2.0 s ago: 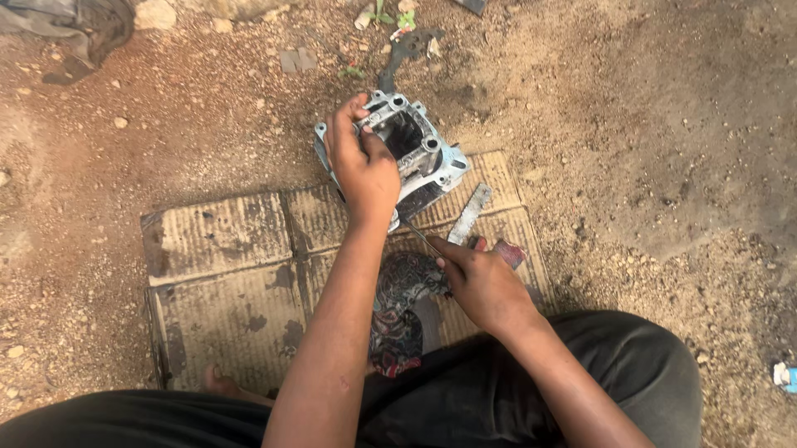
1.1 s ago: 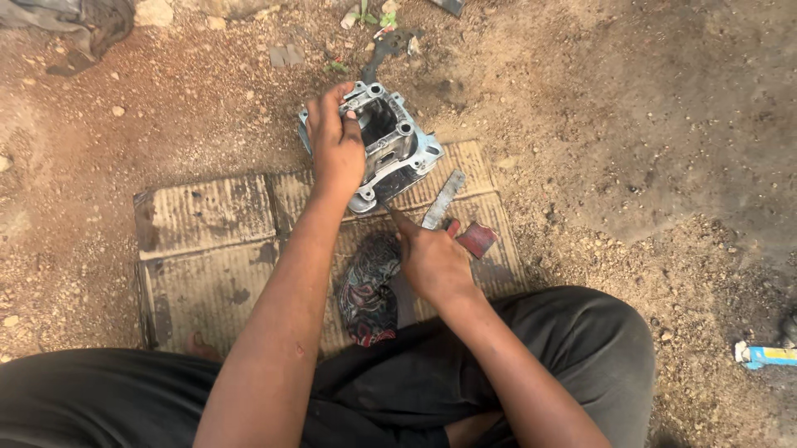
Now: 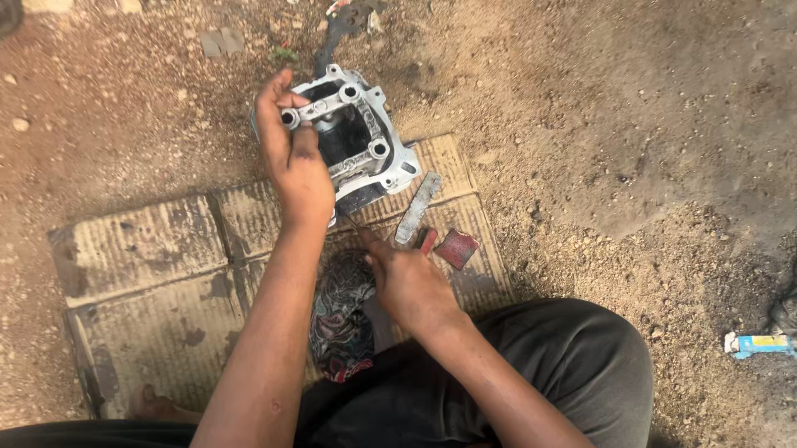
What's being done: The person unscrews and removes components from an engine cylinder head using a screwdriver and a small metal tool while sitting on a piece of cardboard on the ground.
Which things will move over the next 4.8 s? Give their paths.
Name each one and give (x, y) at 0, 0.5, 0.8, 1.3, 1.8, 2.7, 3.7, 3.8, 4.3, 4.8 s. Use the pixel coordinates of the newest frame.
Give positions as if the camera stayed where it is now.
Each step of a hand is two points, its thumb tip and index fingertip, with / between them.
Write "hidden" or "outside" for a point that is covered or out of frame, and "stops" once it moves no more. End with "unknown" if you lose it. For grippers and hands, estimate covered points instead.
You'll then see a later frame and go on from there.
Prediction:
green-handled screwdriver: (361, 230) (365, 227) (380, 235) (367, 230) (362, 236) (358, 224) (354, 217) (355, 219) (368, 234) (345, 236)
left hand: (308, 138)/(287, 75) (303, 118)/(291, 74) (301, 124)/(290, 69) (305, 122)/(292, 73) (308, 128)/(296, 81) (307, 126)/(293, 80) (303, 123)/(290, 77) (304, 121)/(293, 75) (308, 125)/(294, 78) (300, 124)/(277, 88)
right hand: (373, 261)/(366, 235) (373, 267)/(366, 228) (391, 268)/(383, 239) (379, 262)/(370, 229) (381, 272)/(368, 234) (376, 258)/(363, 220) (386, 266)/(362, 214) (371, 259)/(361, 217) (384, 262)/(367, 231) (343, 255)/(343, 225)

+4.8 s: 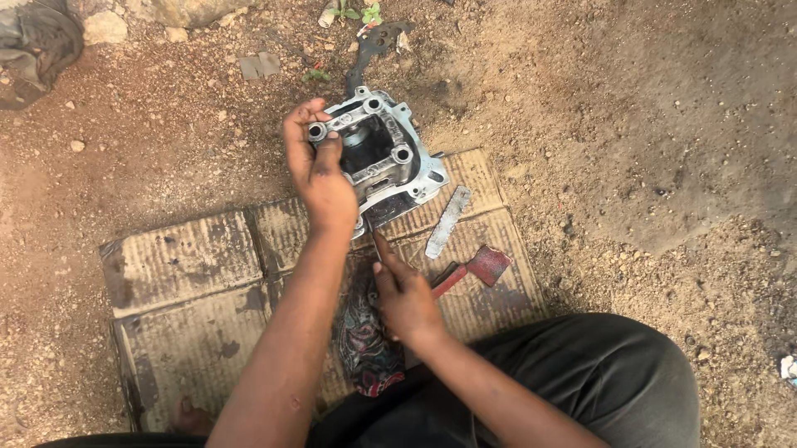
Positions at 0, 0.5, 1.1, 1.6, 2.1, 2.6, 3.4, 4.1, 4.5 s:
metal engine cylinder head: (370, 157) (377, 158) (364, 159) (344, 169) stops
green-handled screwdriver: (377, 246) (368, 259) (426, 254) (431, 242) (428, 247) (440, 249) (428, 266) (388, 232) (424, 264)
left hand: (336, 141)/(315, 107) (340, 148)/(323, 94) (337, 147)/(329, 108) (365, 267)/(342, 237) (436, 249)/(422, 226) (432, 245)/(421, 230) (434, 221)/(416, 244) (425, 230)/(414, 227) (420, 220)/(415, 246)
right hand: (376, 265)/(376, 236) (390, 293)/(378, 267) (428, 279)/(423, 228) (447, 254)/(451, 230) (437, 250)/(441, 238) (425, 254)/(453, 183) (498, 253)/(528, 187) (387, 299)/(392, 241) (451, 298)/(464, 236)

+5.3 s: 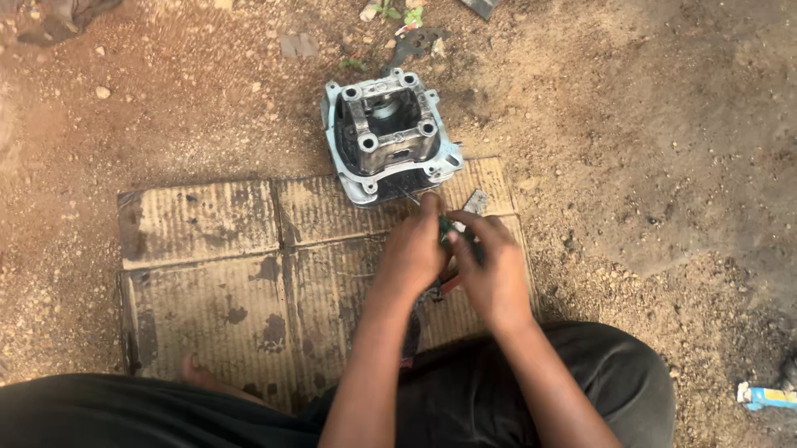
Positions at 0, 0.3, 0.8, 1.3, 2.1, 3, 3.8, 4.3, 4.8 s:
metal engine cylinder head: (389, 137) (389, 137) (417, 139) (403, 141) (396, 139) (382, 142) (384, 136) (377, 139) (379, 143)
green-handled screwdriver: (445, 225) (454, 209) (464, 204) (437, 213) (436, 203) (431, 205) (439, 205) (415, 200) (431, 206)
left hand: (444, 235)/(434, 201) (394, 143)/(333, 63) (449, 144)/(419, 68) (438, 140)/(417, 46) (436, 144)/(433, 75) (417, 151)/(412, 89) (416, 146)/(410, 91) (419, 151)/(422, 88) (417, 148)/(416, 93)
right hand: (451, 235)/(453, 210) (455, 222)/(469, 192) (469, 220)/(469, 199) (451, 257)/(446, 216) (447, 240)/(443, 210) (439, 242)/(439, 210) (450, 238)/(443, 207) (417, 230)/(413, 199) (441, 237)/(436, 208)

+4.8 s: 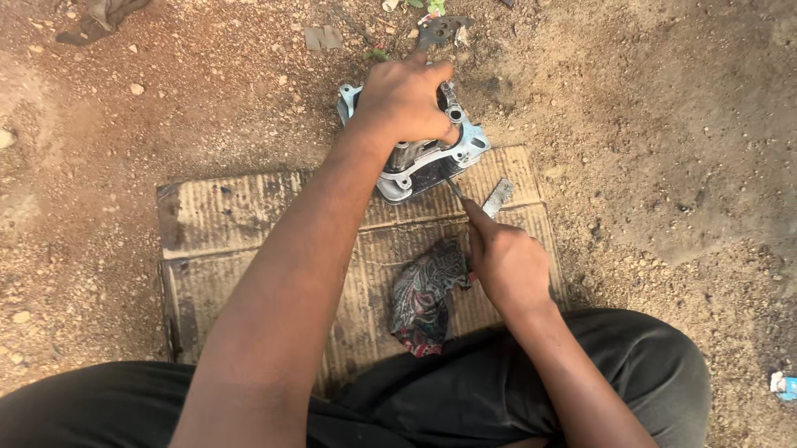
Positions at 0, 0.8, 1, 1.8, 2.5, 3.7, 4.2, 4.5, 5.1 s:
green-handled screwdriver: (462, 199) (469, 201) (472, 195) (475, 198) (494, 200) (482, 212) (486, 204) (482, 198) (441, 205)
left hand: (447, 140)/(446, 83) (440, 132)/(493, 99) (467, 232)/(480, 198) (471, 223)/(478, 198) (436, 191)/(437, 158) (445, 129)/(393, 79) (447, 121)/(399, 76) (446, 122)/(402, 78) (467, 93)/(408, 113)
right hand: (473, 230)/(467, 201) (480, 231)/(474, 204) (485, 222)/(486, 209) (488, 210)/(525, 153) (496, 219)/(500, 198) (492, 222)/(494, 206) (496, 216)/(498, 201) (489, 209)/(495, 190) (413, 198)/(416, 188)

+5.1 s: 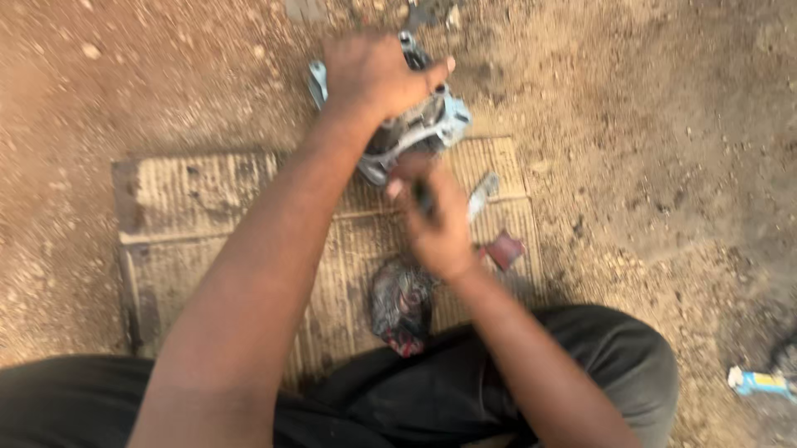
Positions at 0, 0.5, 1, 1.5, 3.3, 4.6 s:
metal engine cylinder head: (396, 115) (404, 103) (413, 111) (408, 111) (398, 119) (399, 115)
green-handled screwdriver: (422, 194) (424, 213) (415, 218) hidden (423, 212) (437, 197)
left hand: (454, 75)/(391, 93) (444, 79)/(389, 47) (433, 73)/(392, 50) (435, 63)/(395, 49) (437, 55)/(414, 35) (436, 56)/(408, 43)
right hand: (393, 185)/(397, 175) (397, 297)/(427, 287) (407, 280)/(420, 274) (396, 233)/(427, 242) (424, 232)/(424, 197) (439, 217)/(438, 193)

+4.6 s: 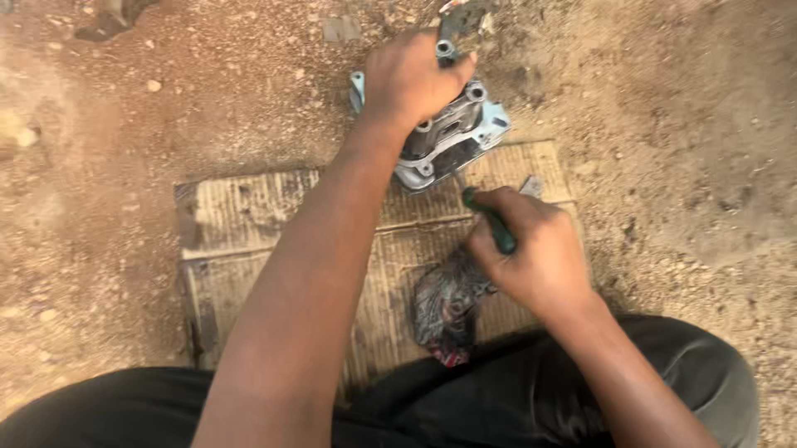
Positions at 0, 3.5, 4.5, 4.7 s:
left hand: (470, 59)/(441, 48) (490, 83)/(459, 14) (476, 56)/(453, 20) (476, 56)/(455, 23)
right hand: (476, 219)/(474, 195) (471, 208)/(473, 176) stops

